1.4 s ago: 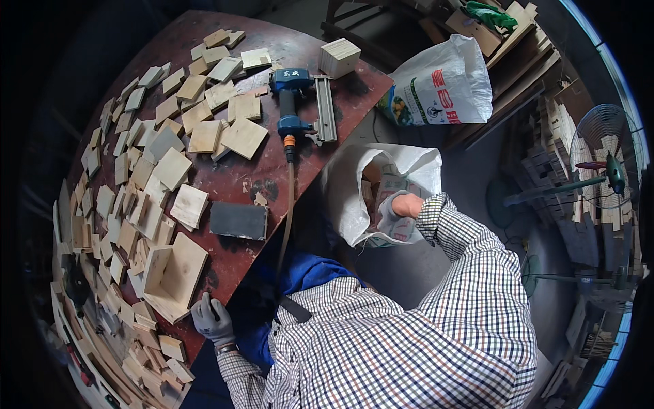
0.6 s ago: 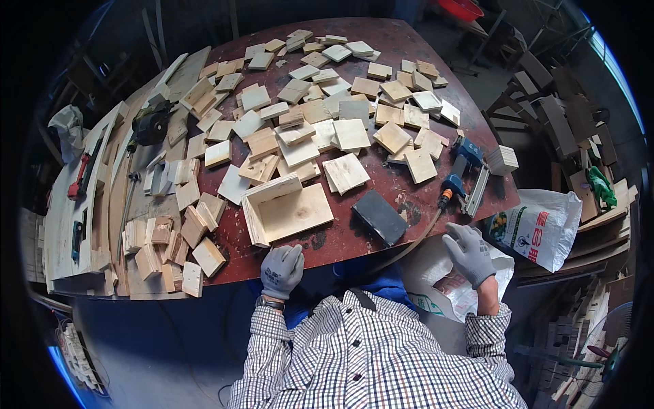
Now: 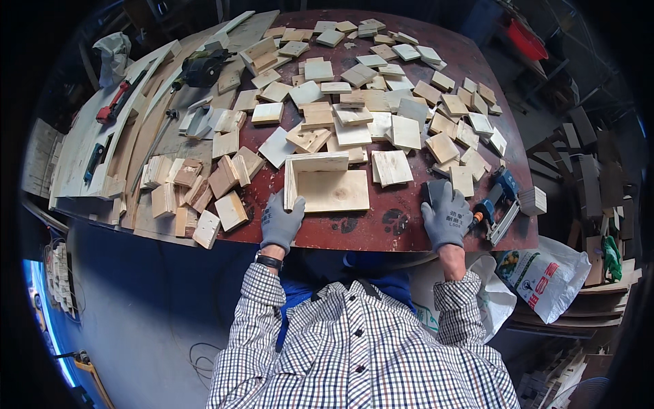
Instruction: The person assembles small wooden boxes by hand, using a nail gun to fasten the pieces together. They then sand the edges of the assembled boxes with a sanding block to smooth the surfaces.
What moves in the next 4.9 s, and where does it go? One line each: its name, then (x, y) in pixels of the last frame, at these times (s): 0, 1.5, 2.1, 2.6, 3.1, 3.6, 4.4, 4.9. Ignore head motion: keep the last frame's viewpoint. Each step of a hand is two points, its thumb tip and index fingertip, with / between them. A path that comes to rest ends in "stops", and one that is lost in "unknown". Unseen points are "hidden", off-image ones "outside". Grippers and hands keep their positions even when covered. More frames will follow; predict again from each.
partly assembled wooden box: (325, 184) (206, 245) (316, 176) (337, 190) stops
pale wood square with small holes: (206, 229) (206, 229) (206, 229) (206, 229) (206, 229) (215, 217) (244, 201) (249, 200)
thick tan-edged wood block: (231, 211) (231, 211) (231, 211) (231, 211) (232, 209) (248, 206) stops
left hand: (304, 203)/(285, 188) (191, 281)/(201, 277) (286, 197)/(282, 206) (318, 215)/(299, 196) (255, 217)/(228, 204) (220, 229)/(206, 212) (261, 219)/(230, 194) (266, 215)/(233, 190)
right hand: (425, 207)/(448, 183) (295, 224)/(289, 195) (358, 264)/(353, 241) (416, 212)/(422, 193) (401, 213)/(412, 194) (401, 215)/(411, 197) (398, 216)/(408, 197) (394, 219)/(406, 198)

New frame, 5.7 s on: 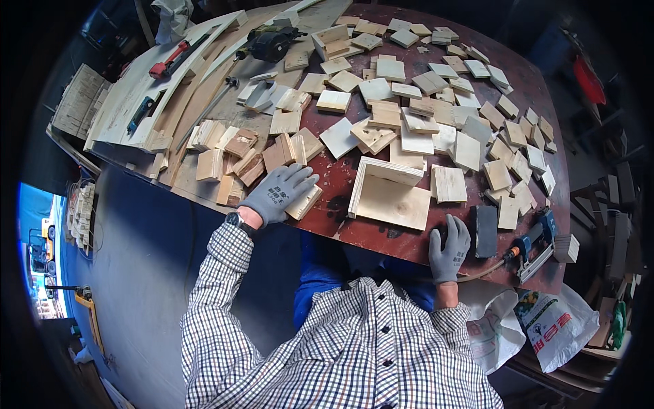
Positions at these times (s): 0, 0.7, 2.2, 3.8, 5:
partly assembled wooden box: (389, 193) (389, 193) (389, 193) (369, 201) (378, 199)
pale wood square with small holes: (300, 198) (284, 189) stops
tan wood square with dark knots: (371, 134) (371, 134) (371, 134) (394, 191) (370, 203)
left hand: (285, 213)/(315, 176) (296, 222)/(266, 169) (362, 236)/(336, 193) (357, 213)/(342, 183) (351, 221)/(340, 183)
right hand: (434, 232)/(449, 215) (434, 232)/(449, 216) (433, 193)/(460, 185) (413, 194)/(400, 187) (379, 225)/(393, 200)

